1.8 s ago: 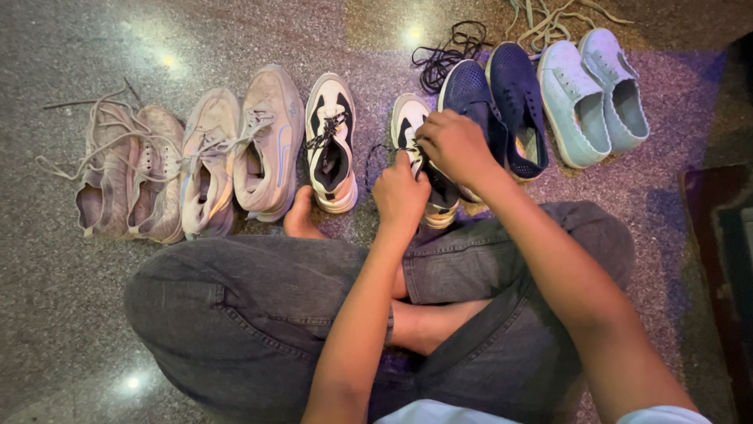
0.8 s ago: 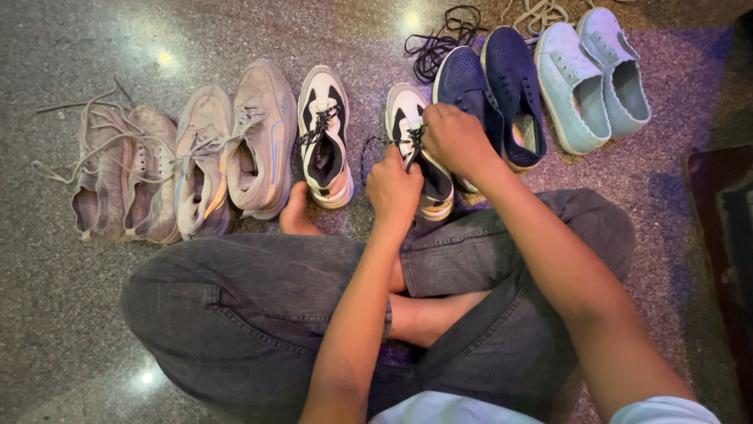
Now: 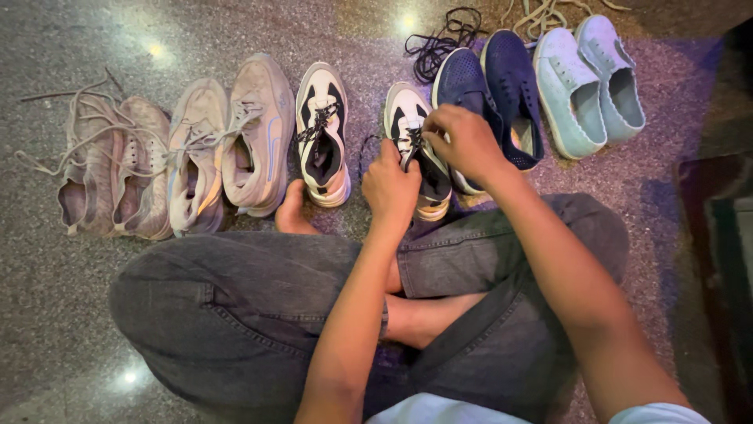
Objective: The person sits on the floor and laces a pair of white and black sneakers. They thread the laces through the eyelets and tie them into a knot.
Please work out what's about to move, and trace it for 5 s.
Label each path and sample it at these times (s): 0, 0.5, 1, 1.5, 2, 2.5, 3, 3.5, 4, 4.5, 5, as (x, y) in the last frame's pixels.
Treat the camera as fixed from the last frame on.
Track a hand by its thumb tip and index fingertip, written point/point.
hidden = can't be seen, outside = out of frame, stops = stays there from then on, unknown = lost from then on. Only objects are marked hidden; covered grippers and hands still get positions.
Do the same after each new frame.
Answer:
left hand: (413, 159)/(396, 156) (411, 161)/(397, 155) (411, 161)/(398, 156) (412, 161)/(399, 155) (416, 163)/(403, 151) (409, 159)/(398, 154) (409, 159)/(397, 154) (411, 160)/(399, 155) (410, 164)/(399, 157) (412, 162)/(399, 155) (406, 141)/(403, 138)
right hand: (428, 135)/(430, 127) (424, 140)/(419, 135) (426, 136)/(425, 131) (419, 138)/(422, 133) (416, 138)/(421, 133) (424, 138)/(428, 133) (441, 145)/(442, 139) (428, 153)/(429, 145) (430, 149)/(432, 139) (433, 143)/(435, 138) (448, 155)/(449, 150)

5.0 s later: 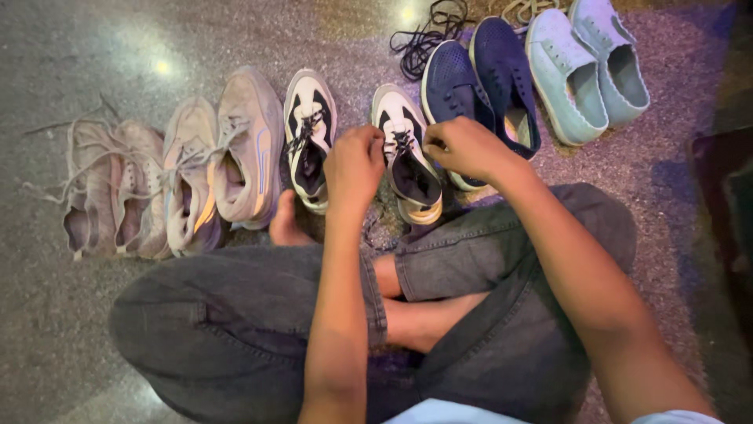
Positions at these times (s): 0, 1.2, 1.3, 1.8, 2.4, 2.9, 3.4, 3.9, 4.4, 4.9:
white and black sneaker: (406, 154) (392, 153) (396, 155) (392, 157) (390, 157) (384, 166) (385, 168) (385, 167) (381, 177) (381, 177)
black speckled shoelace: (398, 143) (384, 150) (386, 142) (377, 141) (377, 141) (363, 146) (376, 144) (362, 143) (378, 130) (380, 143)
left hand: (382, 142)/(378, 139) (379, 138)/(383, 126) (367, 138)/(371, 127) (362, 161)/(364, 147) (352, 166)/(356, 154) (351, 173)/(348, 174) (364, 142)/(360, 142) (325, 113)/(326, 114) (352, 106)/(366, 80) (327, 115)/(327, 118)
right hand: (426, 150)/(429, 146) (415, 154)/(405, 145) (412, 153)/(405, 145) (394, 160)/(409, 148) (395, 164)/(404, 152) (398, 164)/(405, 154) (397, 168)/(403, 154) (422, 163)/(413, 150) (388, 153)/(388, 149) (480, 79)/(479, 87)

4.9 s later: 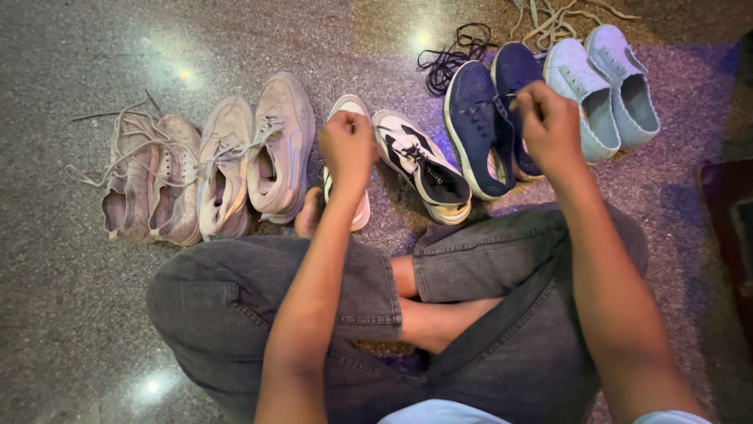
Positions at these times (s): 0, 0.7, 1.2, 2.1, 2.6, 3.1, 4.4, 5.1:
white and black sneaker: (421, 166) (421, 166) (425, 165) (427, 166) (415, 140) (410, 138) (422, 150) (408, 143)
black speckled shoelace: (412, 150) (414, 147) (410, 147) (423, 152) (424, 142) (422, 144) (418, 139) (347, 106)
left hand: (364, 118)/(364, 122) (423, 113)/(414, 112) (407, 119)/(409, 112) (417, 135)/(423, 127) (409, 126)/(412, 120) (410, 127)/(410, 119) (412, 112)/(413, 108) (302, 54)/(297, 38)
right hand: (515, 98)/(512, 105) (420, 116)/(427, 114) (426, 160)/(439, 154) (442, 168)/(442, 162) (452, 158)/(455, 158) (452, 167)/(454, 162) (440, 152)/(444, 140) (421, 173)/(419, 155)

